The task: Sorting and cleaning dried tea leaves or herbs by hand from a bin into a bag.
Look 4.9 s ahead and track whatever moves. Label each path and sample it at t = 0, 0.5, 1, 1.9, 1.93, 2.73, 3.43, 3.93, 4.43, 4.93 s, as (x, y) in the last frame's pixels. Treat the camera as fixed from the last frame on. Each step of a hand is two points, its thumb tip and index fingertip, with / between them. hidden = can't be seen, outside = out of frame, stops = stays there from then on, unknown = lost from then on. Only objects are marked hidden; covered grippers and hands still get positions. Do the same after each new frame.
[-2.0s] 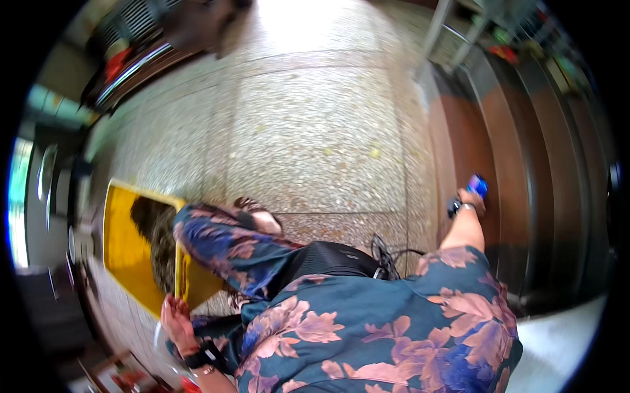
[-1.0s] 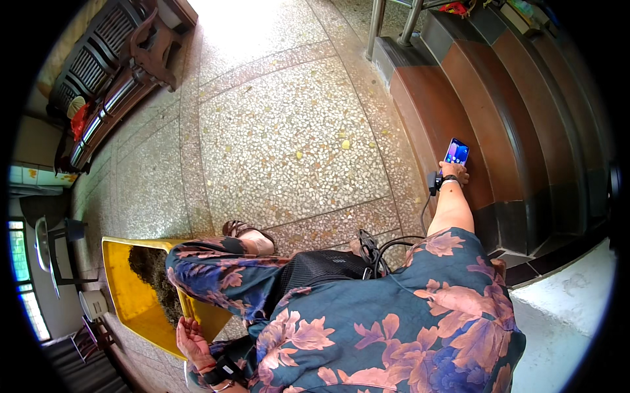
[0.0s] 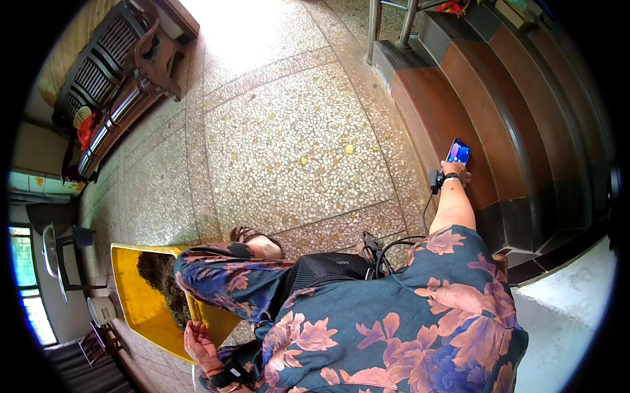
left hand: (186, 327)/(189, 321) (185, 328)/(187, 322) (182, 324)/(185, 318) (168, 313)/(171, 307) (167, 312)/(169, 307) (161, 310)/(164, 303) (160, 317)/(163, 311) (157, 318)/(160, 313) (160, 327)/(166, 325) (161, 323)/(164, 322)
right hand: (443, 164)/(460, 170) (444, 162)/(461, 169) (318, 129)/(319, 129) (180, 294)/(179, 293) (181, 295)/(179, 295) (184, 297)/(181, 296) (186, 297)/(183, 297) (194, 300)/(193, 293) (174, 296)/(164, 287) (197, 308)/(186, 306)

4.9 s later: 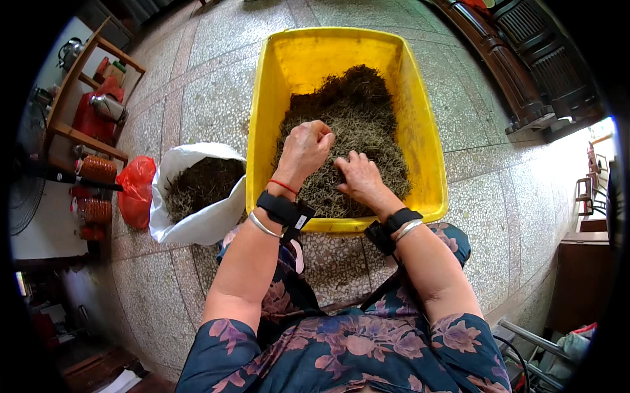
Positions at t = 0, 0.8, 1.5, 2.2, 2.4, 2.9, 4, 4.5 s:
handful of dried herbs: hidden (379, 161) (360, 157) (368, 151) (371, 156) stops
left hand: (329, 134)/(326, 135) (350, 197)/(353, 192) (347, 156)/(350, 154) (351, 133)/(351, 135) (355, 137)/(355, 139) (346, 131)/(344, 133) (351, 132)/(354, 133) (358, 140)/(359, 147)
right hand: (342, 187)/(341, 167) (376, 166)/(379, 157) (363, 141)/(352, 146) (366, 142)/(363, 138) (364, 143)/(364, 139) (365, 141)/(365, 140) (364, 137)/(362, 142) (365, 136)/(367, 139)

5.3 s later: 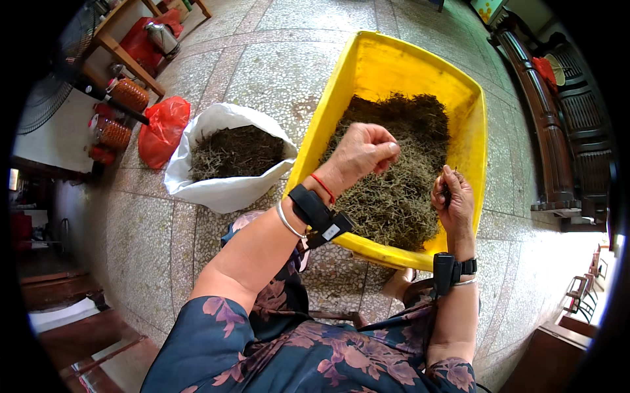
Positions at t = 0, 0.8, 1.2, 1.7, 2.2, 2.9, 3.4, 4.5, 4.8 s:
handful of dried herbs: (446, 191) (426, 198) (424, 198) (442, 198) (454, 205) (446, 198) (433, 201) (422, 192) (423, 194)
left hand: (397, 146)/(396, 152) (365, 161)/(362, 155) (417, 181)/(410, 184) (439, 178)/(435, 180) (441, 177)/(437, 180) (377, 211)/(384, 214) (385, 179)/(386, 164) (411, 176)/(420, 162) (421, 182)/(423, 171)
right hand: (449, 168)/(448, 180) (422, 172)/(423, 184) (423, 173)/(418, 184) (443, 175)/(438, 184) (451, 183)/(448, 187) (440, 195)/(441, 181) (431, 186)/(428, 181) (439, 176)/(417, 185) (430, 182)/(419, 177)

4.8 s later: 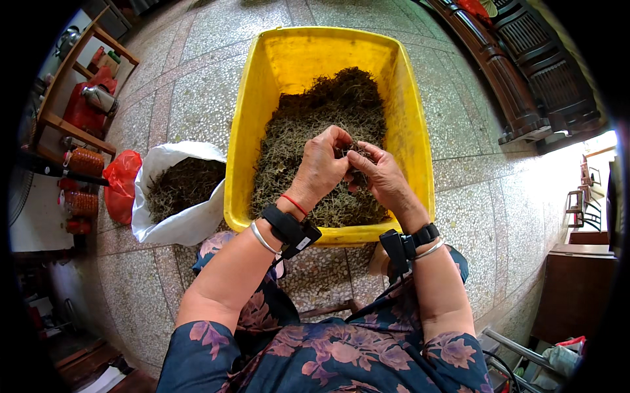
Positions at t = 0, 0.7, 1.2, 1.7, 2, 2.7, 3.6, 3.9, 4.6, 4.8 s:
handful of dried herbs: (356, 165) (364, 158) (360, 165) (362, 165) (365, 163) (365, 164) (357, 168) (365, 166) (363, 175) (368, 171)
left hand: (352, 155)/(350, 143) (343, 150)/(342, 140) (349, 147)/(349, 143) (349, 148)/(346, 142) (350, 154)/(346, 148) (340, 144)/(340, 137) (346, 154)/(335, 143) (345, 158)/(335, 146) (342, 152)/(333, 145) (342, 148)/(331, 142)
right hand: (356, 151)/(346, 151) (367, 147)/(362, 138) (360, 150)/(354, 147) (359, 152)/(358, 148) (359, 153)/(360, 146) (357, 154)/(354, 146) (357, 145)/(356, 147) (355, 148)/(355, 151) (355, 153)/(354, 161) (360, 147)/(359, 154)

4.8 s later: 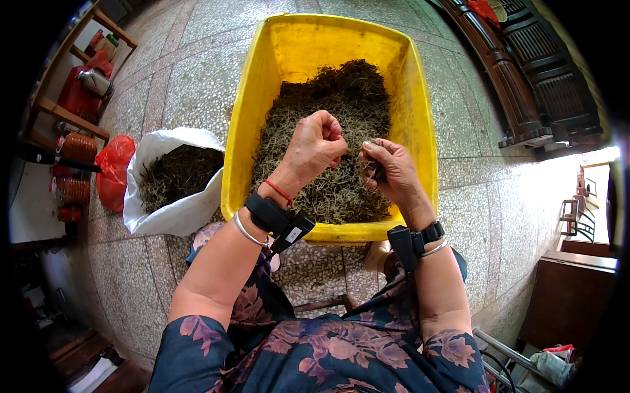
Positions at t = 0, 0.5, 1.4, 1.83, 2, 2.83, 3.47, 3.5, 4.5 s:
handful of dried herbs: (374, 169) (375, 174) (366, 175) (364, 178) (361, 181) (365, 156) (354, 157) (355, 157) (348, 170)
left hand: (348, 143)/(338, 137) (346, 147)/(344, 141) (342, 147)/(347, 146) (350, 147)/(350, 146) (350, 153)/(348, 153) (189, 137)/(188, 136) (340, 166)/(331, 173) (338, 166)/(330, 173) (339, 141)/(339, 148)
right hand: (367, 143)/(366, 151) (366, 150)/(365, 159) (359, 153)/(349, 163) (354, 158)/(348, 170) (351, 161)/(346, 174) (372, 144)/(361, 136) (348, 157)/(343, 144) (350, 156)/(345, 143) (344, 157)/(334, 158)

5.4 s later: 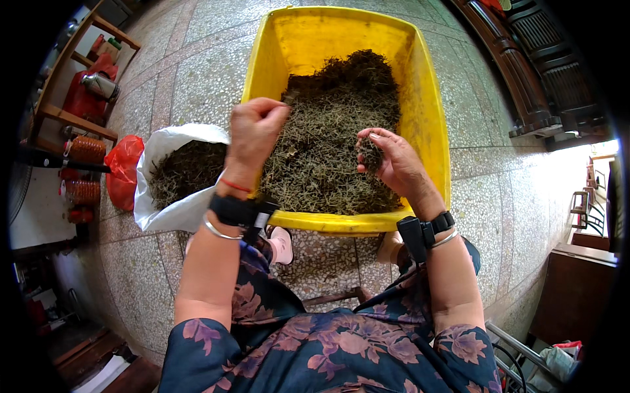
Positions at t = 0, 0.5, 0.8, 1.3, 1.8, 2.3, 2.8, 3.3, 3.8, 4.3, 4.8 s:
handful of dried herbs: (369, 153) (377, 141) (380, 137) (382, 138) (381, 142) (381, 142) (378, 146) (384, 147) (379, 154) stops
left hand: (284, 109)/(286, 111) (248, 125)/(250, 122) (369, 147)/(370, 151) (360, 139)/(362, 141) (354, 140)/(355, 141) (354, 137)/(357, 141) (367, 136)/(367, 137) (359, 134)/(359, 138) (363, 132)/(363, 135) (326, 115)/(327, 116) (187, 149)/(184, 150)
right hand: (372, 135)/(363, 137) (383, 133)/(372, 122) (388, 128)/(373, 117) (391, 129)/(381, 118) (378, 135)/(374, 127) (382, 128)/(375, 124) (375, 132)/(369, 129) (387, 128)/(383, 126) (373, 139)/(370, 136) stops

